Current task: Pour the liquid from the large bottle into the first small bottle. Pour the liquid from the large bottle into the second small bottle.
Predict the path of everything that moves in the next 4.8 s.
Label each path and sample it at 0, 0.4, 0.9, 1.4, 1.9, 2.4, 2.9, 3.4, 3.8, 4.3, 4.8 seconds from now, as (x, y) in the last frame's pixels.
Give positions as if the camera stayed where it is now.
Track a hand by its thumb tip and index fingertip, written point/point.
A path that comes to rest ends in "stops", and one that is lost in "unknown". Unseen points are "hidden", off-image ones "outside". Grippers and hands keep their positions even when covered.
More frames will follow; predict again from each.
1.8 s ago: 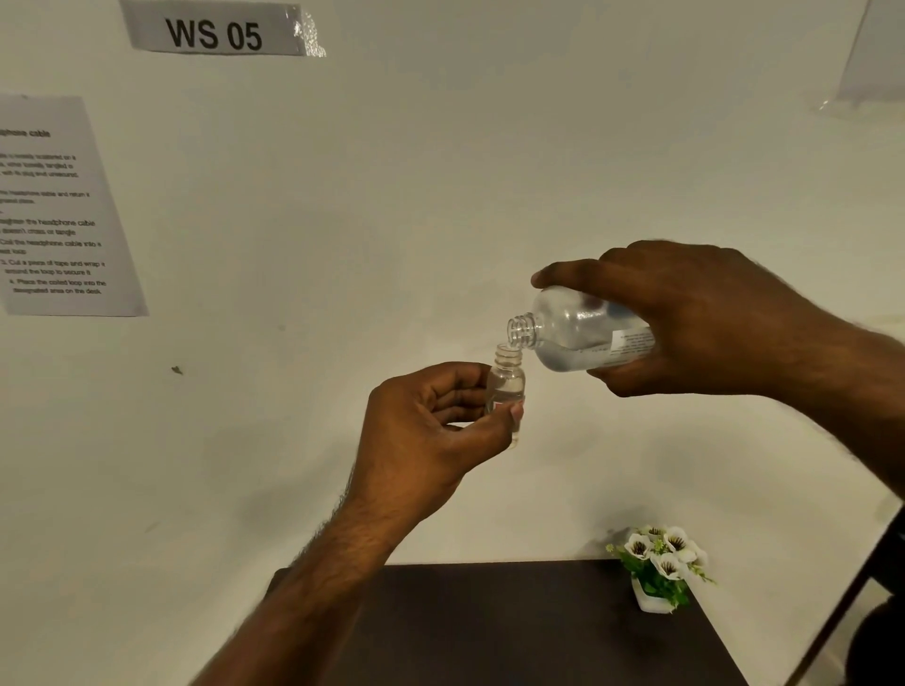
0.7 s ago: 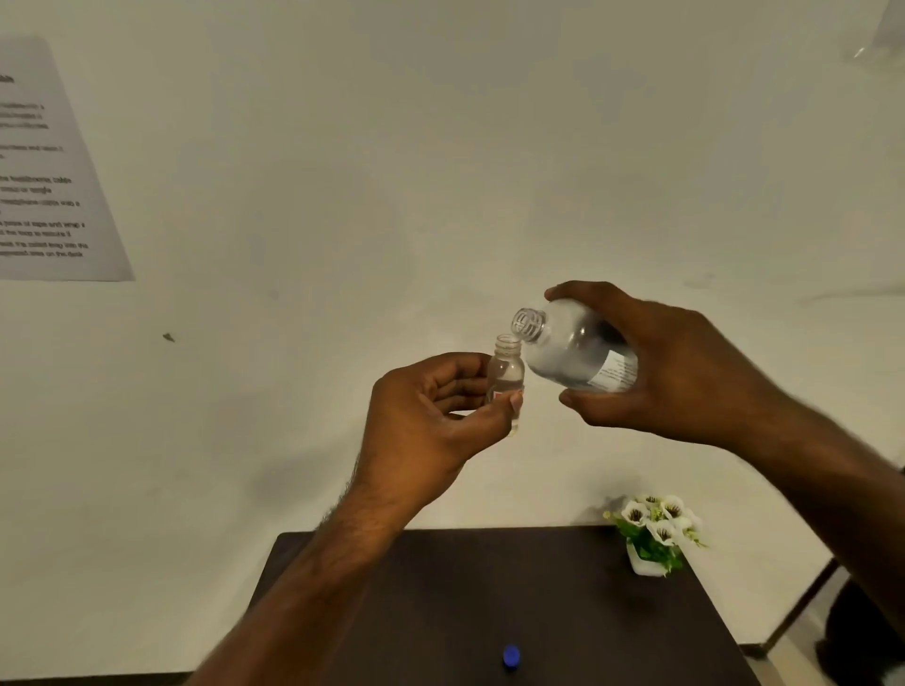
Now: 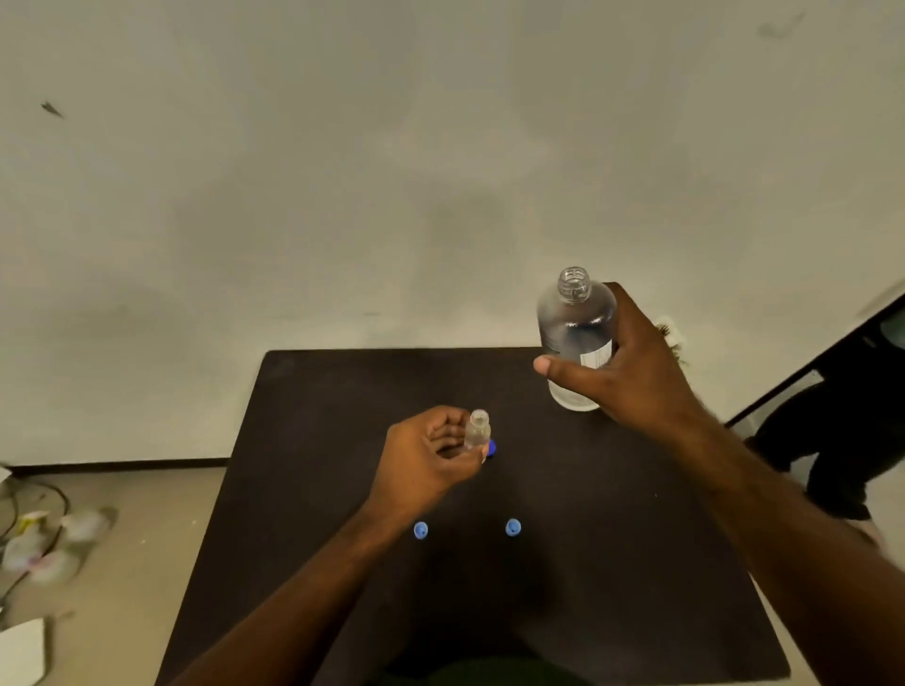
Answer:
large clear plastic bottle: (577, 337) (584, 406) (618, 423) (585, 426) (546, 424) (493, 438) (499, 439) (508, 421) (540, 401) (579, 272) (585, 234)
small clear bottle: (478, 431) (488, 513) (495, 523) stops
small clear bottle: hidden (391, 529) (391, 529) (391, 529) (391, 529) (391, 529) (388, 529) (398, 474) (430, 414) (478, 305) (490, 292)
left hand: (484, 452)/(479, 425) (492, 532)/(489, 512) (496, 539)/(496, 515) (494, 542)/(492, 516) (482, 541)/(463, 503) (398, 548)/(367, 523) (400, 535)/(388, 518) (414, 482)/(403, 466) (446, 434)/(436, 406) (503, 338)/(477, 301) (523, 323)/(496, 274)
right hand: (539, 364)/(565, 303) (546, 432)/(570, 369) (581, 452)/(597, 396) (555, 454)/(573, 398) (516, 450)/(538, 393) (465, 466)/(488, 403) (472, 468)/(492, 406) (478, 455)/(502, 388) (508, 433)/(535, 361) (529, 332)/(576, 212) (556, 292)/(576, 168)

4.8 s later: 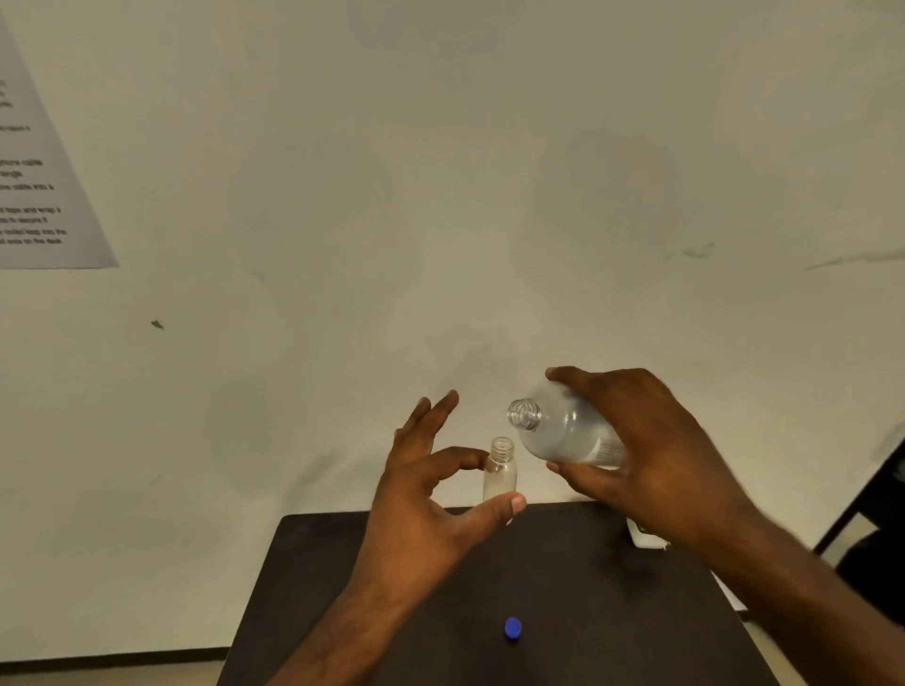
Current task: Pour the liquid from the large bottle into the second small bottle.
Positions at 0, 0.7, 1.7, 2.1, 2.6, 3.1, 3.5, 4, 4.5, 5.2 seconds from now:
left hand: (529, 505)/(503, 461) (520, 511)/(497, 475) (518, 505)/(493, 470) (517, 505)/(493, 472) (518, 503)/(492, 471) (509, 506)/(491, 469) stops
right hand: (554, 474)/(556, 379) (551, 488)/(551, 396) (565, 464)/(541, 385) (566, 457)/(539, 381) (565, 454)/(540, 380) (566, 457)/(538, 381) (569, 457)/(539, 381) (570, 455)/(537, 382) stops

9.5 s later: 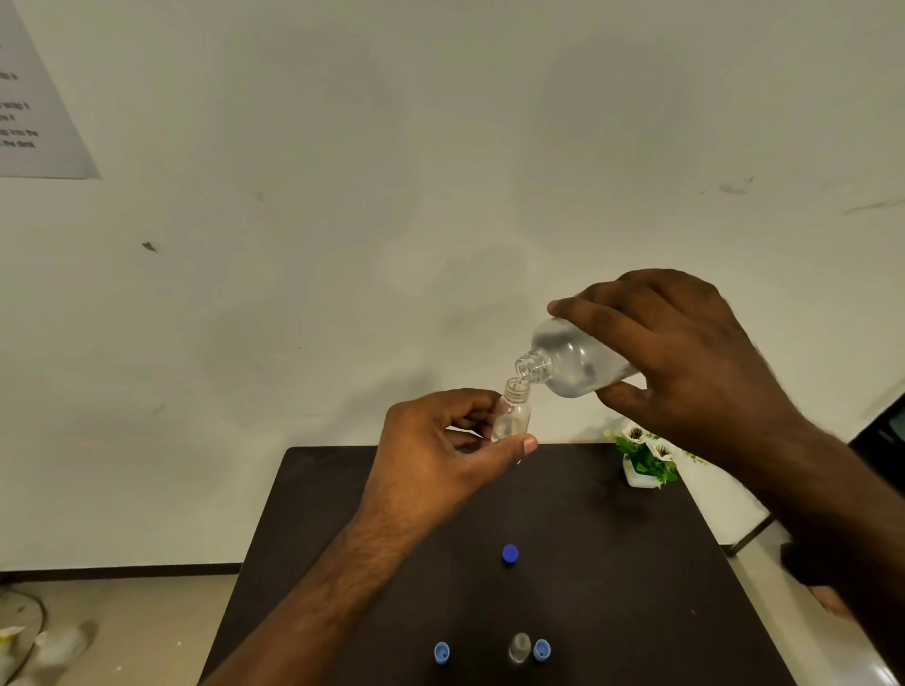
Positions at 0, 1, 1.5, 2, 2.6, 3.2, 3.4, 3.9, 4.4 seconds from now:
large clear plastic bottle: (580, 356) (579, 358) (578, 358) (576, 360) (577, 367) (566, 415) (554, 456) (519, 507) (498, 527)
small clear bottle: (512, 416) (509, 417) (510, 418) (508, 418) (507, 419) (480, 445) (451, 504) (404, 619) (400, 648)
left hand: (529, 435)/(508, 398) (527, 440)/(511, 403) (529, 440)/(513, 399) (525, 439)/(508, 402) (524, 438)/(506, 403) (495, 466)/(482, 434) (461, 531)/(453, 490) (411, 643)/(410, 613) (402, 666)/(405, 642)
right hand: (601, 375)/(566, 303) (600, 373)/(565, 306) (601, 376)/(564, 307) (599, 374)/(562, 306) (589, 390)/(562, 317) (542, 461)/(555, 372) (525, 492)/(543, 415) (496, 536)/(516, 471) (479, 555)/(497, 497)

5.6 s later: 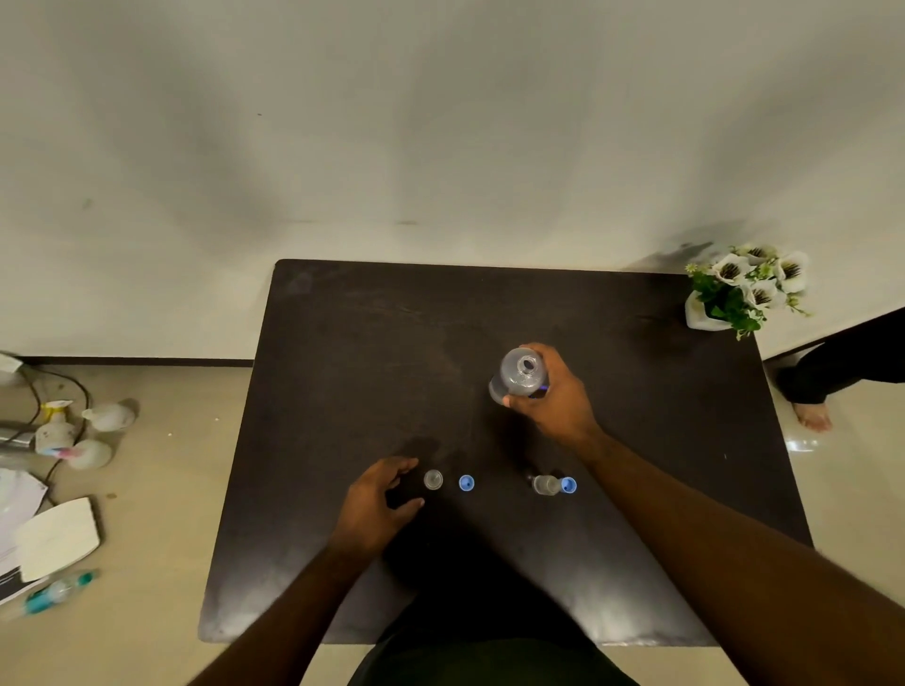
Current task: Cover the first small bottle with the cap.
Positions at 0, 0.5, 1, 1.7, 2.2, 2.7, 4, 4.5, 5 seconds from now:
small clear bottle: (544, 485) (544, 485) (544, 485) (544, 485) (544, 485) (554, 489) outside hidden hidden
small light blue cap: (568, 485) (568, 485) (568, 485) (568, 485) (568, 485) (615, 489) hidden hidden hidden
left hand: (420, 505)/(416, 464) (428, 497)/(420, 457) (425, 507)/(398, 452) (543, 521)/(536, 471) (552, 507)/(542, 469) (560, 502)/(557, 485) outside unknown
right hand: (506, 404)/(520, 353) (500, 408)/(515, 358) (555, 431)/(563, 393) (587, 502)/(583, 468) (571, 498)/(567, 471) (615, 504)/(615, 486) unknown

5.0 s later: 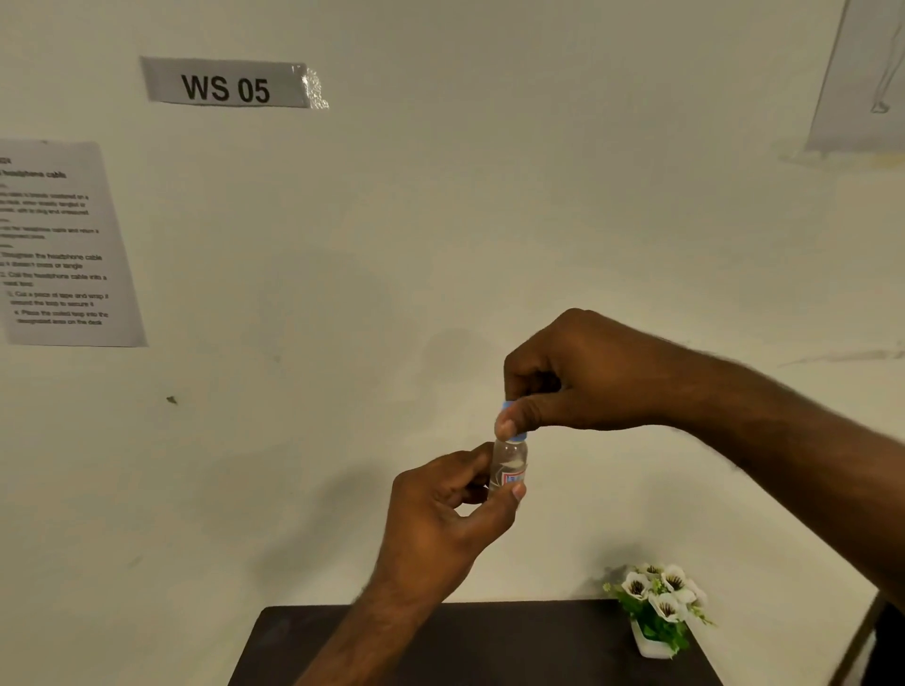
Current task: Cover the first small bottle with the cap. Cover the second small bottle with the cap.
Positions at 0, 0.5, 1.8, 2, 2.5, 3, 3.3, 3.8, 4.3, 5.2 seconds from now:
small clear bottle: (508, 463) (507, 466) (498, 465) (499, 476) (529, 629) outside outside outside outside outside
small light blue cap: (511, 421) (510, 426) (498, 425) (499, 436) (533, 594) outside outside outside outside outside
left hand: (521, 476)/(522, 459) (522, 479)/(521, 457) (511, 485)/(508, 460) (512, 499)/(507, 469) (530, 663)/(520, 590) outside outside outside outside outside
right hand: (493, 425)/(525, 416) (493, 427)/(506, 419) (495, 415)/(475, 409) (496, 432)/(474, 416) (525, 626)/(526, 596) outside outside outside outside outside

